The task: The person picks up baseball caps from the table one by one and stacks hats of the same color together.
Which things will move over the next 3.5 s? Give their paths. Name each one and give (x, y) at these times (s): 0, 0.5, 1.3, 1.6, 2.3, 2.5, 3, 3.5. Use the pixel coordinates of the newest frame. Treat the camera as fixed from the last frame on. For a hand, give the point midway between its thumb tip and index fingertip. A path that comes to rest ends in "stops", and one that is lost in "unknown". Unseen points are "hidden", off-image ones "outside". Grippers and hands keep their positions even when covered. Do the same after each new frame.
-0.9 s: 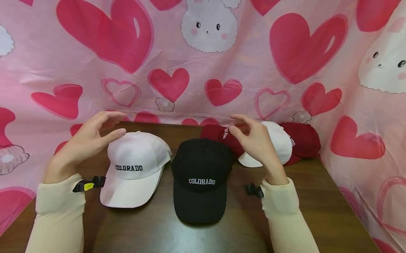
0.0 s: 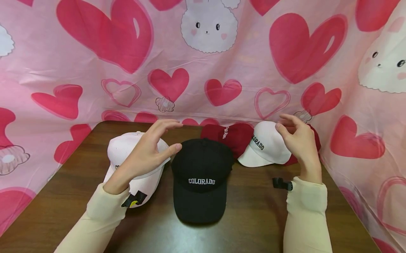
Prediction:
white Colorado baseball cap: (265, 144) (265, 144) (267, 144) (267, 143) (275, 139) (278, 137) (287, 134) hidden
left hand: (180, 137) (195, 148) (203, 155) (203, 155) (201, 153) (199, 152) (196, 148) (188, 141)
right hand: (280, 119) (290, 128) (284, 138) (282, 136) (292, 128) (295, 127) (303, 124) (300, 123)

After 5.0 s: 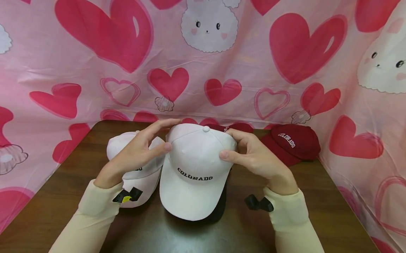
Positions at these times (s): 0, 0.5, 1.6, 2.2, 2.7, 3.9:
white Colorado baseball cap: (197, 169) (190, 178) (148, 163) (130, 161) (125, 166) (126, 169)
left hand: (175, 134) (172, 147) (123, 134) (106, 134) (105, 140) (109, 144)
right hand: (217, 150) (210, 155) (168, 141) (147, 140) (143, 144) (145, 146)

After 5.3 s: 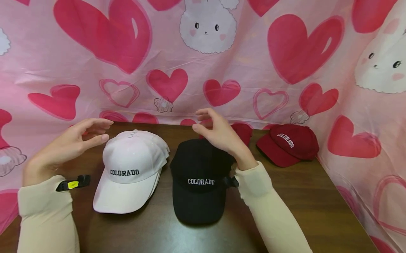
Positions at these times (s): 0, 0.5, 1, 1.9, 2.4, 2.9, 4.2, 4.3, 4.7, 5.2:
dark red Colorado baseball cap: (240, 134) (240, 134) (240, 134) (230, 136) (230, 137) (242, 137) (278, 148) (279, 151) (285, 159) (286, 175)
left hand: (106, 132) (130, 126) (163, 128) (186, 141) (191, 144) (192, 144) (228, 143) (235, 142) (257, 140) (268, 148)
right hand: (194, 121) (237, 119) (251, 122) (243, 140) (238, 141) (253, 134) (295, 135) (297, 137) (305, 144) (304, 154)

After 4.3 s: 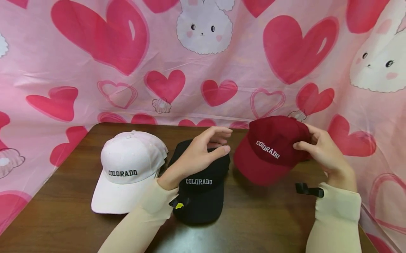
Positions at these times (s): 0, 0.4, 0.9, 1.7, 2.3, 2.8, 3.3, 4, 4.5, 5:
dark red Colorado baseball cap: (272, 149) (278, 157) (280, 173) (274, 177) (265, 177) stops
left hand: (231, 142) (253, 139) (264, 147) (263, 157) (252, 156) (248, 150) (252, 150) (260, 151) (266, 155) (270, 162)
right hand: (293, 137) (300, 143) (300, 153) (286, 154) (278, 155) (276, 155) (276, 154) (301, 137) (311, 139) (311, 143)

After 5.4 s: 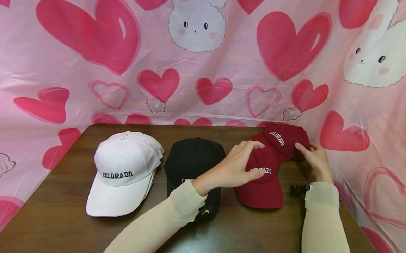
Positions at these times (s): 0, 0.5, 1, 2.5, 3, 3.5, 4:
dark red Colorado baseball cap: (283, 141) (282, 141) (293, 138) (286, 132) (274, 149) (268, 155) (267, 159)
left hand: (265, 161) (264, 160) (261, 158) (244, 128) (250, 126) (255, 136) (253, 142)
right hand: (304, 142) (298, 146) (309, 137) (316, 130) (301, 141) (295, 146) (291, 147)

